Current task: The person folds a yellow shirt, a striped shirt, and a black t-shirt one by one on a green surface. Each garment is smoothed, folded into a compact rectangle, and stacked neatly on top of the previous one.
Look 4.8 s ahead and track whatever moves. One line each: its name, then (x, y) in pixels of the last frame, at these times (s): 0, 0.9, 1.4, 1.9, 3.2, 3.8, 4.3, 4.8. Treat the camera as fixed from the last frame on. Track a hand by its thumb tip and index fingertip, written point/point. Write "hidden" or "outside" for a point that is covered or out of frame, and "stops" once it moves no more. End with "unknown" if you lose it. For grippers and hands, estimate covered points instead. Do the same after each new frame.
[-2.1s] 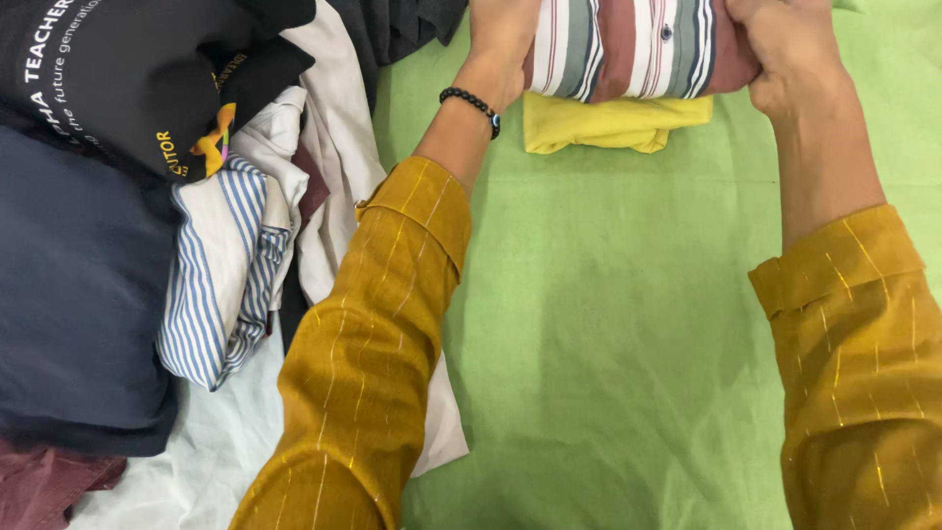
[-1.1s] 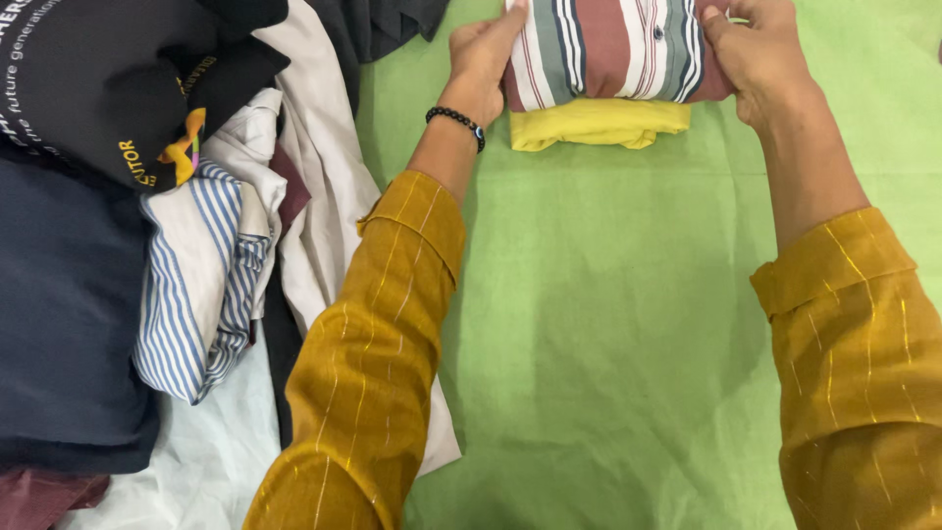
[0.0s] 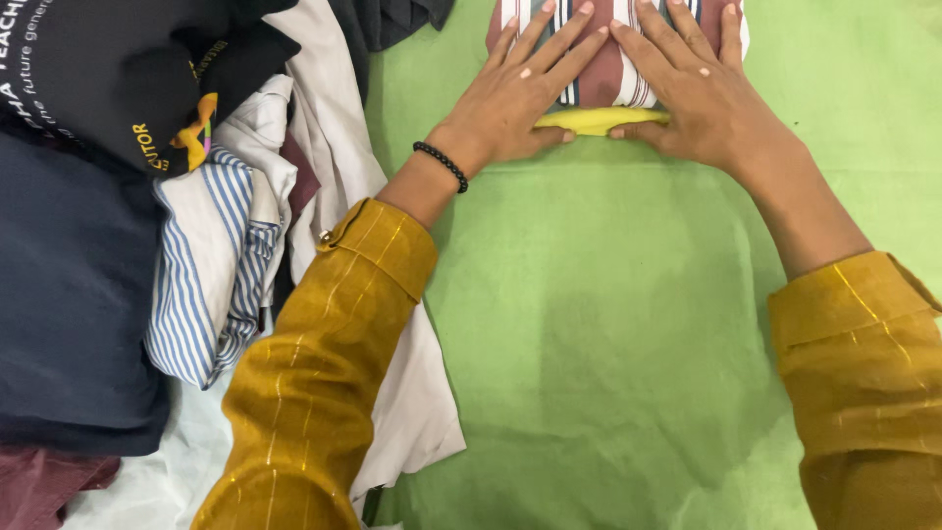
folded red, green and white striped shirt: (618, 41) (599, 95) stops
black printed t-shirt: (130, 71) (130, 71) (211, 65) (486, 200) (582, 251) (561, 264) (558, 269) (564, 294)
right hand: (613, 142)/(619, 22) (529, 189)/(521, 133) (506, 211)/(501, 166) (576, 216)/(631, 74) (665, 134)/(645, 113) (777, 146)/(758, 114) (564, 257)/(566, 220) outside/(537, 497)

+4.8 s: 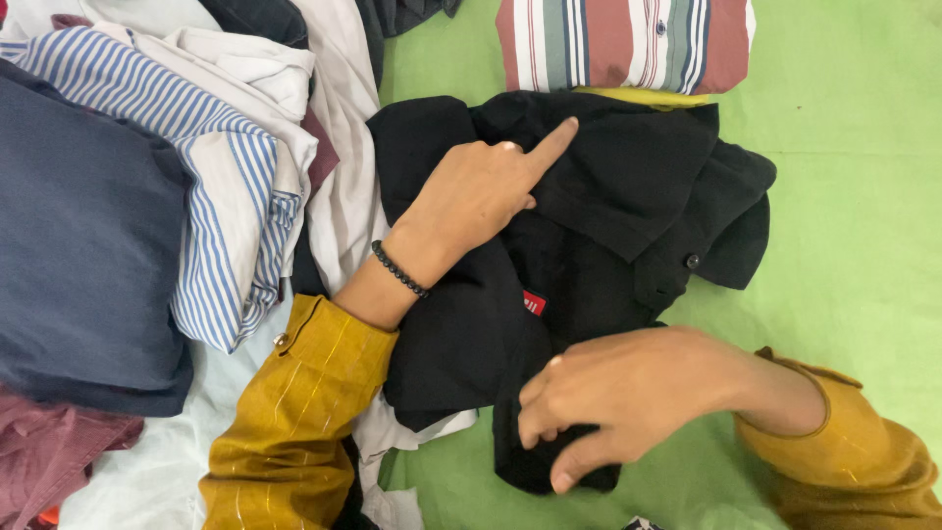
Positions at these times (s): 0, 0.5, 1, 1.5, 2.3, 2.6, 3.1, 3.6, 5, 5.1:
black printed t-shirt: (567, 272) (555, 289) (551, 276) (590, 197) (579, 248) (574, 241) (566, 255) (586, 182) (584, 261) (584, 261)
left hand: (530, 201)/(549, 144) (461, 177)/(465, 174) (471, 182)/(449, 132) (368, 61)/(371, 42) (488, 149)/(474, 113) (467, 174)/(455, 154) (462, 209)/(449, 149) (433, 60)/(415, 57) (527, 189)/(509, 151) (526, 183)/(508, 145)
right hand: (561, 494)/(544, 450) (542, 231)/(548, 163) (627, 113)/(646, 97) (919, 22)/outside (615, 169)/(619, 114) (600, 218)/(638, 89) (631, 228)/(643, 162) (685, 76)/(725, 82) (601, 178)/(632, 120) (607, 181)/(633, 127)

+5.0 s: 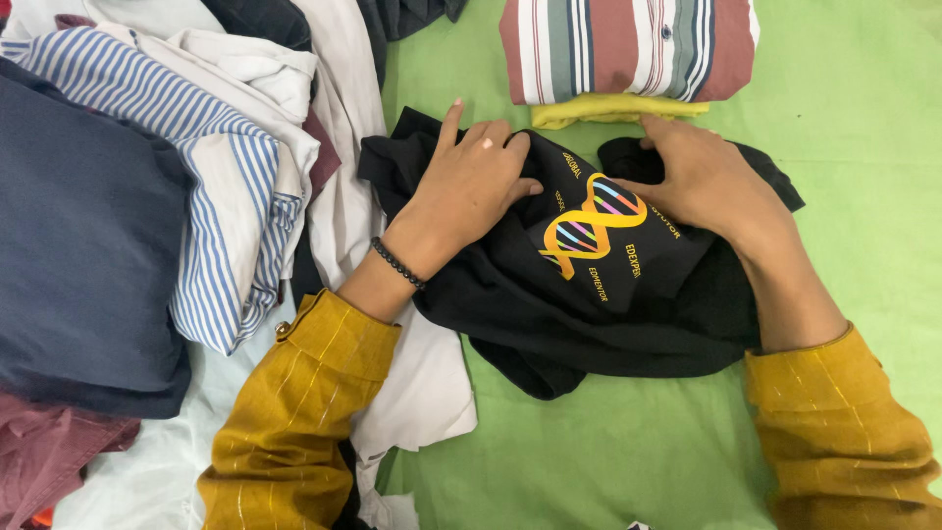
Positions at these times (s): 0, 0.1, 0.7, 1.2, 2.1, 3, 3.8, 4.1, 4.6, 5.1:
folded yellow shirt: (615, 109) (615, 109) (615, 109) (615, 109) (615, 109) (615, 109) (615, 109) (615, 109) (615, 109) (582, 111)
black printed t-shirt: (589, 265) (589, 265) (595, 245) (624, 167) (590, 262) (573, 314) (574, 293) (573, 289) (572, 299) (600, 280)
left hand: (534, 192)/(516, 154) (533, 186)/(515, 148) (530, 170)/(538, 148) (482, 90)/(472, 65) (455, 85)/(460, 70) (510, 173)/(493, 169) (504, 89)/(519, 91) (489, 77)/(491, 59) (518, 119)/(539, 89) (542, 150)/(542, 114)
right hand: (608, 183)/(640, 125) (613, 186)/(640, 133) (769, 48)/(786, 23) (811, 48)/(834, 33) (555, 508)/(528, 512) (592, 239)/(595, 245) (665, 117)/(699, 91) (639, 123)/(666, 114) (598, 180)/(609, 141) outside/(779, 6)

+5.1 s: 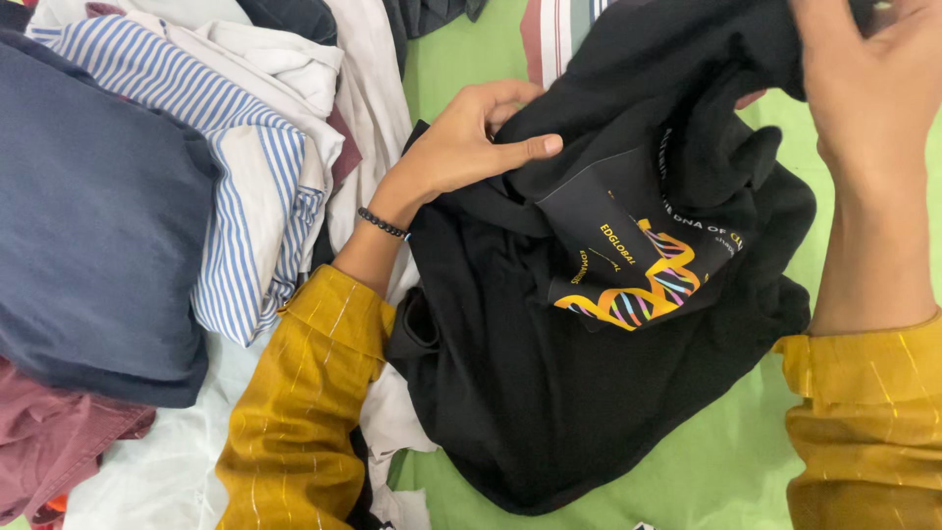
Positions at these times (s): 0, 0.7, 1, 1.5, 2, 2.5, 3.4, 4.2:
folded red, green and white striped shirt: (562, 32) (660, 20) (683, 0) outside outside outside outside outside
folded yellow shirt: (607, 107) (575, 108) (619, 79) (761, 34) (760, 50) (748, 33) (749, 48) (749, 48)
black printed t-shirt: (603, 280) (600, 294) (600, 294) (600, 294) (600, 294) (600, 294) (579, 292) (583, 302)
left hand: (557, 145)/(557, 110) outside/(560, 34) outside outside outside (672, 30)/outside (551, 163)/(542, 127) (577, 165)/(559, 129)
right hand: outside/(800, 8) outside/(752, 44) (728, 9)/(718, 9) outside outside (739, 69)/outside (720, 77)/(719, 42) (601, 220)/(619, 94)

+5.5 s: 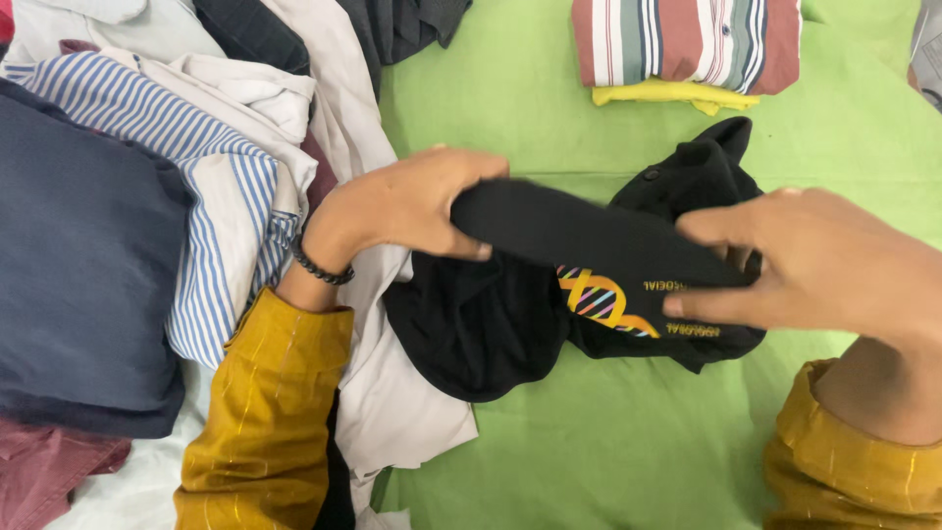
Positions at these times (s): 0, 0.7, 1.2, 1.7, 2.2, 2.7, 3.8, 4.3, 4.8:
black printed t-shirt: (574, 272) (585, 307) (622, 292) (602, 289) (608, 275) (613, 261) (610, 272) (617, 245) (642, 190)
left hand: (488, 255)/(499, 189) (513, 256)/(499, 221) (502, 176)/(486, 198) (515, 233)/(491, 225) (548, 144)/(554, 142) (541, 189)/(511, 164) (566, 225)/(581, 182) (446, 111)/(475, 113) (440, 68)/(441, 12)
right hand: (687, 305)/(725, 267) (595, 264)/(587, 202) (691, 243)/(693, 219) (609, 233)/(600, 223) (605, 176)/(590, 131) (659, 120)/(646, 138) (604, 233)/(619, 225) (723, 219)/(786, 202) (837, 104)/(889, 59)

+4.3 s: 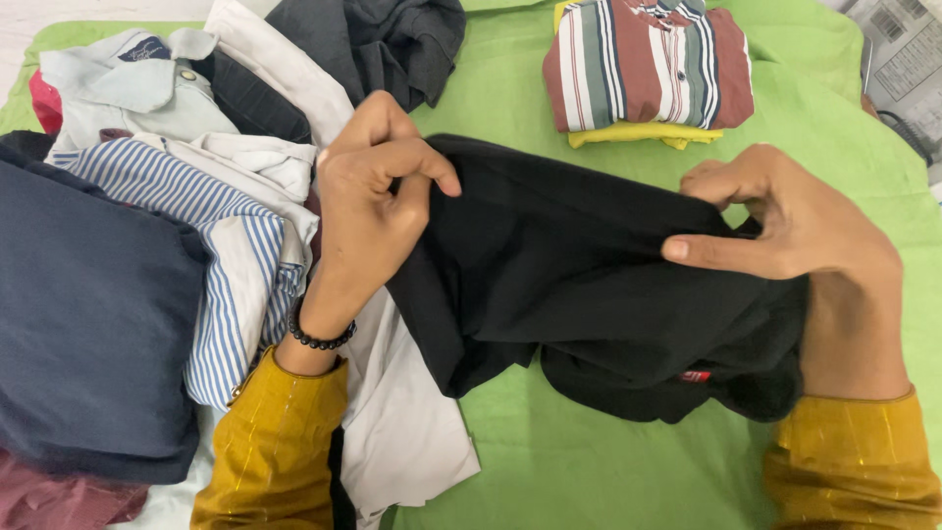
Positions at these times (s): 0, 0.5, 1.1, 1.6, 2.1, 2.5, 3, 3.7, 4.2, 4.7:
black printed t-shirt: (589, 280) (605, 229) (616, 241) (596, 272) (596, 284) (577, 303) (565, 292) (563, 314) (568, 294) (580, 266)
left hand: (420, 175)/(444, 176) (414, 139)/(411, 96) (493, 322)/(513, 308) (402, 372)/(464, 325) (466, 226)/(453, 183) (430, 176)/(411, 131) (373, 133)/(367, 127) (383, 225)/(381, 210) (437, 200)/(431, 173) (447, 177)/(404, 187)
right hand: (674, 251)/(727, 233) (756, 148)/(788, 111) (578, 352)/(561, 303) (664, 385)/(642, 373) (562, 339)/(555, 323) (588, 202)/(585, 190) (639, 169)/(666, 149) (700, 235)/(714, 226) (696, 199)/(691, 170) (615, 193)/(611, 156)

